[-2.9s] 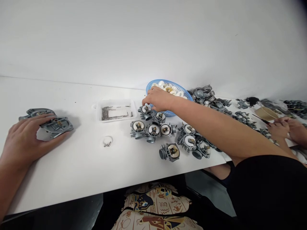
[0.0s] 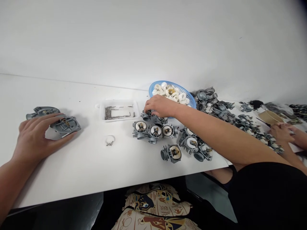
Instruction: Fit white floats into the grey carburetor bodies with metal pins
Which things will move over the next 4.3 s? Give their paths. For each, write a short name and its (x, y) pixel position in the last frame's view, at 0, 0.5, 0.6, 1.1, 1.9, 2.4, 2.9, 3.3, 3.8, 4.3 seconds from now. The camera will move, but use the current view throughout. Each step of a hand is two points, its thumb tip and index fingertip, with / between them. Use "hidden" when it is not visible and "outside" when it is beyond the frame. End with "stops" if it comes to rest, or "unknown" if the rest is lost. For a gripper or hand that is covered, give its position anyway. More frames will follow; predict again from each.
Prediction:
grey carburetor body: (66, 126) (70, 127) (76, 123) (122, 127) (125, 135) (125, 133) (122, 135) stops
left hand: (73, 129)/(64, 117) (78, 131)/(66, 118) (83, 128)/(71, 115) (128, 133)/(120, 118) (130, 142)/(120, 128) (129, 140)/(119, 129) (132, 146)/(121, 130) (132, 145)/(122, 131) (132, 142)/(117, 134) (131, 141)/(117, 134)
right hand: (152, 113)/(146, 113) (156, 112)/(148, 105) (154, 114)/(146, 105) (132, 137)/(114, 114) (132, 138)/(129, 133) (129, 129)/(128, 132) (126, 131)/(126, 135) (128, 132)/(125, 131) (165, 99)/(163, 97) (164, 102)/(165, 101)

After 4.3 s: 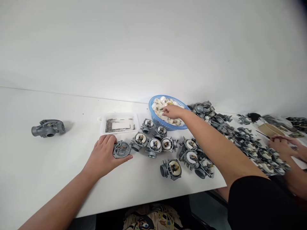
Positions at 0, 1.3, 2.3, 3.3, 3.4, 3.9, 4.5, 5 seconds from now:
white plastic float: hidden (133, 141) (126, 149) (124, 150) stops
left hand: (130, 155)/(116, 147) (133, 158)/(125, 144) (134, 160)/(123, 141) (131, 160)/(125, 144) (129, 163)/(126, 146) (127, 162)/(129, 146) (127, 159)/(126, 147) (129, 158)/(127, 147)
right hand: (163, 115)/(164, 114) (137, 138)/(136, 139) (131, 148)/(128, 149) (125, 156)/(125, 147) (125, 155)/(126, 147) (127, 155)/(123, 144) (130, 119)/(125, 116) (125, 119)/(124, 118)

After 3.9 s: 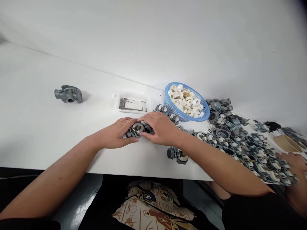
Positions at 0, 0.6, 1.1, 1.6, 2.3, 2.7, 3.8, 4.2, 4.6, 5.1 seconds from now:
left hand: (139, 139)/(141, 126) (140, 137)/(139, 126) (142, 137)/(140, 127) (143, 136)/(137, 126) (144, 135)/(135, 124) (139, 137)/(137, 123) (138, 137)/(138, 125) stops
right hand: (140, 133)/(137, 123) (144, 101)/(139, 97) (138, 101)/(137, 100) (141, 102)/(138, 102) (141, 101)/(145, 105) (160, 136)/(160, 140) (141, 138)/(142, 138) (142, 138)/(142, 138) (144, 137)/(146, 138) (143, 136)/(146, 137)

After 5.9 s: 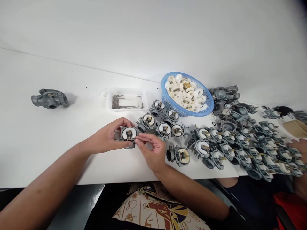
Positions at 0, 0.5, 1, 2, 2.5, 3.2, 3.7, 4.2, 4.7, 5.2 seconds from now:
thin metal pin: (134, 140) (132, 141) (132, 140) (132, 141) (132, 142) (130, 143) stops
left hand: (134, 143)/(131, 130) (132, 143)/(130, 130) (131, 144)/(130, 131) (132, 143)/(131, 131) (131, 143)/(134, 131) (127, 144)/(133, 131) stops
right hand: (136, 141)/(137, 136) (133, 142)/(132, 143) (136, 142)/(142, 129) (135, 144)/(139, 138) (134, 145)/(138, 142) (134, 145)/(137, 145) (134, 144)/(137, 145) (133, 145)/(137, 142) (133, 147)/(138, 144) (133, 146)/(133, 147)

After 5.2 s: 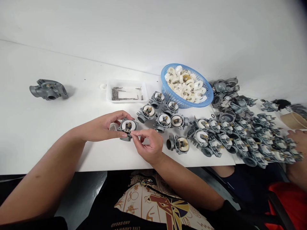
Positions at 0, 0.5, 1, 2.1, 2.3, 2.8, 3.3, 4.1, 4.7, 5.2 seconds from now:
grey carburetor body: (49, 90) (49, 90) (49, 90) (49, 90) (49, 90) (49, 90) (49, 90) (49, 90) (66, 89) (70, 90)
left hand: (128, 134)/(133, 121) (127, 134)/(133, 121) (129, 133)/(135, 119) (129, 134)/(134, 121) (129, 135)/(133, 122) (129, 137)/(134, 123) (123, 127)/(129, 113) (68, 95)/(47, 86) (76, 93)/(55, 84) (77, 93)/(60, 88)
right hand: (134, 134)/(134, 134) (135, 137)/(138, 135) (125, 143)/(136, 122) (130, 140)/(136, 123) (133, 139)/(135, 125) (139, 141)/(139, 126) (137, 144)/(141, 127) (137, 144)/(142, 128) stops

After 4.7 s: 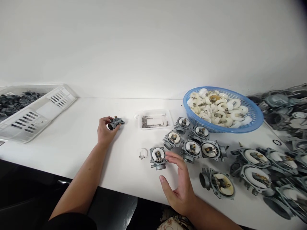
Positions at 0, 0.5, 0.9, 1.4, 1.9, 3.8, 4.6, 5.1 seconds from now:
grey carburetor body: (115, 123) (116, 123) (115, 124) (117, 124) hidden hidden (126, 131) (122, 134)
white plastic float: hidden hidden hidden hidden hidden (186, 101) (134, 122) (120, 130)
right hand: (164, 175)/(168, 158) (166, 174)/(168, 159) (166, 178)/(170, 162) (166, 180)/(169, 163) (167, 187)/(171, 171) (192, 99)/(190, 97) (136, 120)/(135, 122) (124, 126)/(122, 127)

